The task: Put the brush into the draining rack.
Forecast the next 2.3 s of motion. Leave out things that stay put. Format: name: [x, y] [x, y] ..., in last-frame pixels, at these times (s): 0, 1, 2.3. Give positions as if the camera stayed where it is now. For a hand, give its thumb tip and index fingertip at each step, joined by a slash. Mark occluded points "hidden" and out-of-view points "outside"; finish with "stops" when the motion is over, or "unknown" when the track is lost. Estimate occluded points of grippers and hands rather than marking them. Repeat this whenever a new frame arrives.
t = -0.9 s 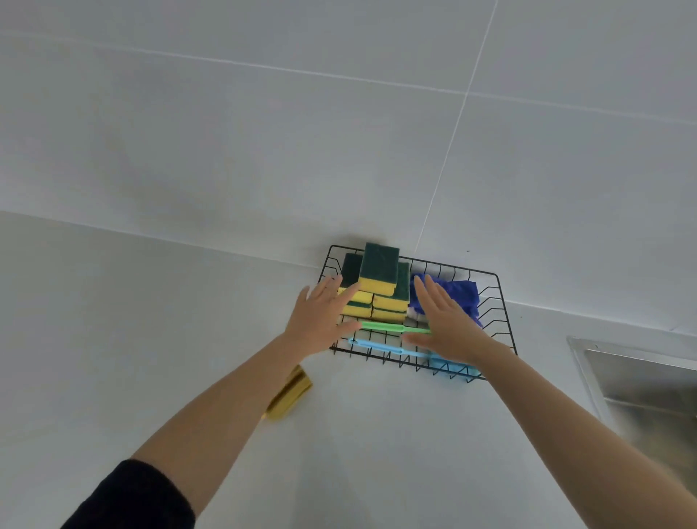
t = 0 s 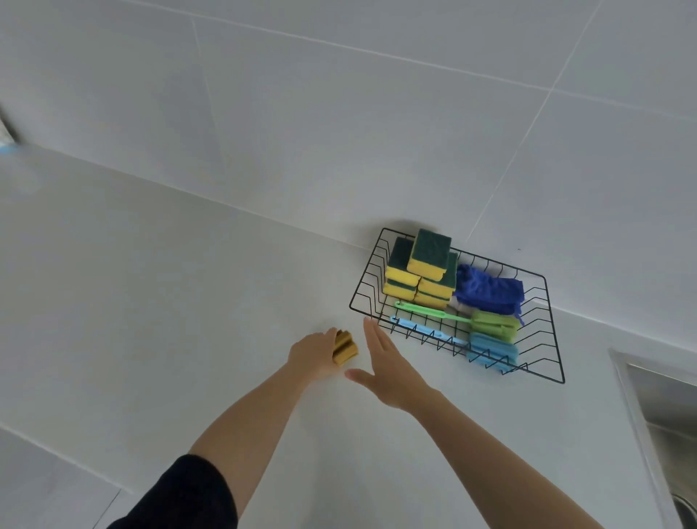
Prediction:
yellow sponge brush with orange handle: [342, 349] [396, 265] [423, 311]
left hand: [342, 367]/[333, 331] [374, 243]/[358, 239] [402, 309]/[407, 296]
right hand: [345, 369]/[366, 315] [455, 292]/[445, 292] [468, 322]/[460, 323]

